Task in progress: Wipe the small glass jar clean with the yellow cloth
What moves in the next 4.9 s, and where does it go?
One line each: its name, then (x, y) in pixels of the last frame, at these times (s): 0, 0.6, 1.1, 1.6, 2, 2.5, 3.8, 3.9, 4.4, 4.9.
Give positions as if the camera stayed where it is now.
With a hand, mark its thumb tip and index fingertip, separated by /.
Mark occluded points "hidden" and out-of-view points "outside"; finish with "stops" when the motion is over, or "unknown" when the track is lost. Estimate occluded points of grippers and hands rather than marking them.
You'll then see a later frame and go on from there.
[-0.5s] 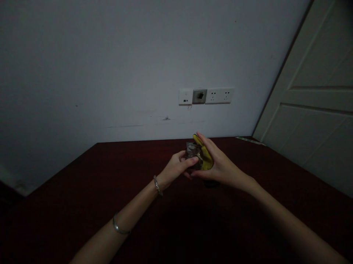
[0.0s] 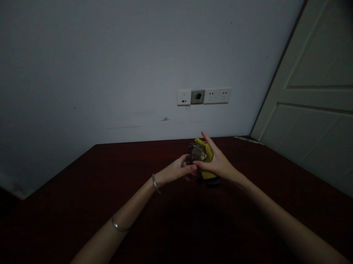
small glass jar: (197, 154) (190, 156) (187, 153) (188, 153) (188, 153) (187, 153) (189, 154) (190, 155) (184, 153) (187, 155)
yellow cloth: (207, 162) (205, 164) (211, 159) (209, 156) (208, 157) (209, 157) (212, 154) (210, 154) (202, 156) (201, 158)
left hand: (198, 168)/(198, 158) (198, 171)/(191, 149) (194, 166)/(183, 146) (196, 165)/(184, 145) (195, 165)/(184, 146) (193, 164)/(183, 146) (196, 166)/(184, 145) (198, 168)/(186, 145) (192, 163)/(180, 145) (195, 167)/(183, 147)
right hand: (195, 162)/(202, 132) (191, 162)/(195, 137) (201, 152)/(198, 135) (204, 154)/(193, 140) (206, 157)/(192, 143) (208, 156)/(193, 142) (211, 153)/(197, 138) (209, 154)/(195, 139) (207, 160)/(190, 148) (207, 161)/(188, 147)

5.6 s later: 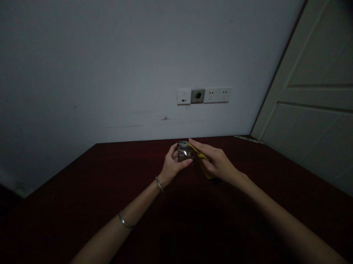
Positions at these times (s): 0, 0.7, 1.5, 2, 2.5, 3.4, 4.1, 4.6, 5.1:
small glass jar: (185, 152) (185, 156) (187, 157) (189, 161) (188, 160) (187, 159) (184, 150) (184, 150) (187, 153)
yellow cloth: (202, 158) (198, 154) (199, 158) (200, 142) (197, 150) (189, 156) (205, 156) (196, 157) (195, 148)
left hand: (192, 161)/(183, 145) (197, 170)/(185, 145) (197, 171)/(186, 145) (199, 176)/(188, 146) (198, 173)/(188, 146) (198, 174)/(187, 145) (190, 159)/(181, 143) (191, 158)/(182, 144) (195, 164)/(184, 144)
right hand: (203, 158)/(189, 141) (208, 158)/(189, 148) (205, 158)/(186, 151) (206, 156)/(187, 150) (201, 163)/(184, 160) (211, 163)/(184, 152) (209, 156)/(189, 142) (208, 160)/(187, 148) (214, 157)/(189, 142)

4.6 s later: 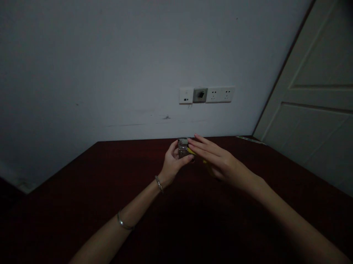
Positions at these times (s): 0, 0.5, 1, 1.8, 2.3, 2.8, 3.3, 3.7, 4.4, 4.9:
yellow cloth: (199, 156) (197, 147) (194, 151) (190, 153) (193, 150) (196, 148) (196, 146) (197, 145) (202, 149) (199, 153)
left hand: (193, 157)/(184, 143) (197, 163)/(185, 143) (196, 163)/(185, 142) (198, 164)/(186, 141) (198, 163)/(187, 142) (199, 163)/(186, 143) (196, 160)/(185, 140) (198, 162)/(185, 141) (196, 160)/(186, 142) (195, 158)/(186, 142)
right hand: (210, 159)/(189, 146) (217, 156)/(192, 140) (217, 158)/(189, 144) (208, 157)/(185, 147) (204, 158)/(184, 148) (216, 156)/(190, 141) (216, 163)/(185, 149) (219, 156)/(192, 138) (217, 157)/(193, 139) (211, 159)/(189, 143)

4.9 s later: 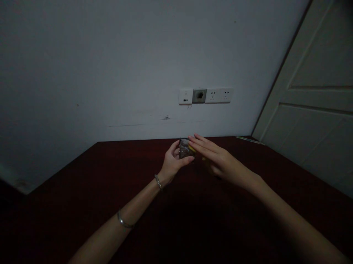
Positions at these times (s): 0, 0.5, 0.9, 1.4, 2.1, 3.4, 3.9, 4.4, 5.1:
small glass jar: (186, 148) (190, 151) (188, 150) (189, 151) (190, 154) (192, 156) (189, 154) stops
yellow cloth: (197, 153) (207, 155) (203, 160) (202, 159) (204, 166) (209, 151) (207, 151) (213, 154) (209, 154)
left hand: (194, 158)/(185, 142) (197, 161)/(189, 145) (194, 155)/(190, 146) (195, 155)/(193, 150) (195, 169)/(191, 146) (197, 174)/(192, 145) (198, 172)/(189, 142) (197, 172)/(189, 143) (196, 169)/(188, 143)
right hand: (209, 159)/(188, 144) (209, 152)/(197, 132) (198, 167)/(192, 136) (190, 166)/(193, 136) (189, 160)/(191, 140) (207, 147)/(201, 132) (211, 153)/(196, 140) (214, 152)/(201, 141) (212, 153)/(198, 142)

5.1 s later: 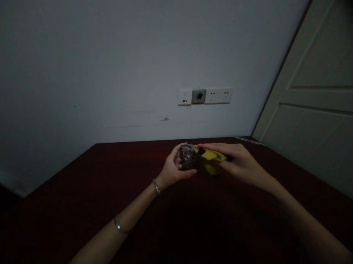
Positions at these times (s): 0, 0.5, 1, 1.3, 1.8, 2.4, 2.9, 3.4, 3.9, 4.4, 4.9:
small glass jar: (189, 157) (190, 158) (189, 158) (188, 159) (188, 159) (182, 168) (180, 171) (182, 175) (182, 171) (186, 176) (183, 174)
yellow cloth: (211, 158) (210, 156) (214, 156) (205, 156) (218, 162) (197, 155) (186, 158) (183, 165) (202, 159) (193, 162) (209, 172)
left hand: (197, 174)/(188, 145) (198, 176)/(190, 147) (197, 176)/(189, 147) (198, 177)/(190, 147) (197, 177)/(189, 147) (192, 188)/(182, 156) (189, 187)/(179, 160) (192, 190)/(183, 164) (190, 189)/(180, 158) (194, 195)/(186, 164) (192, 194)/(184, 160)
right hand: (214, 157)/(199, 146) (214, 155)/(197, 142) (218, 154)/(202, 142) (214, 158)/(194, 145) (215, 157)/(201, 146) (198, 154)/(180, 145) (180, 164)/(173, 154) (184, 169)/(177, 164) (191, 160)/(184, 153) (190, 166)/(181, 159) (195, 172)/(187, 165)

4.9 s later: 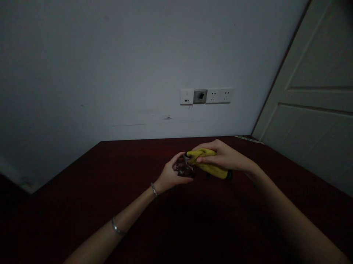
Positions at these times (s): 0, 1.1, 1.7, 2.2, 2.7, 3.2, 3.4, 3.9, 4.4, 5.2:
small glass jar: (185, 166) (188, 165) (186, 162) (182, 158) (186, 163) (183, 161) (185, 159) (188, 170) (186, 164) (185, 163)
yellow cloth: (208, 161) (207, 154) (203, 155) (194, 167) (204, 156) (193, 171) (190, 182) (198, 167) (193, 181) (192, 182)
left hand: (193, 182)/(186, 154) (194, 181)/(186, 156) (191, 174)/(184, 154) (188, 168)/(182, 153) (194, 178)/(186, 154) (194, 175)/(186, 154) (190, 170)/(183, 153) (197, 186)/(189, 158) (194, 177)/(186, 155) (191, 174)/(184, 154)
right hand: (196, 161)/(189, 156) (197, 152)/(191, 149) (194, 153)/(189, 144) (196, 169)/(187, 160) (202, 157)/(195, 146) (196, 170)/(186, 161) (194, 176)/(183, 170) (200, 167)/(190, 156) (200, 176)/(188, 170) (198, 176)/(188, 170)

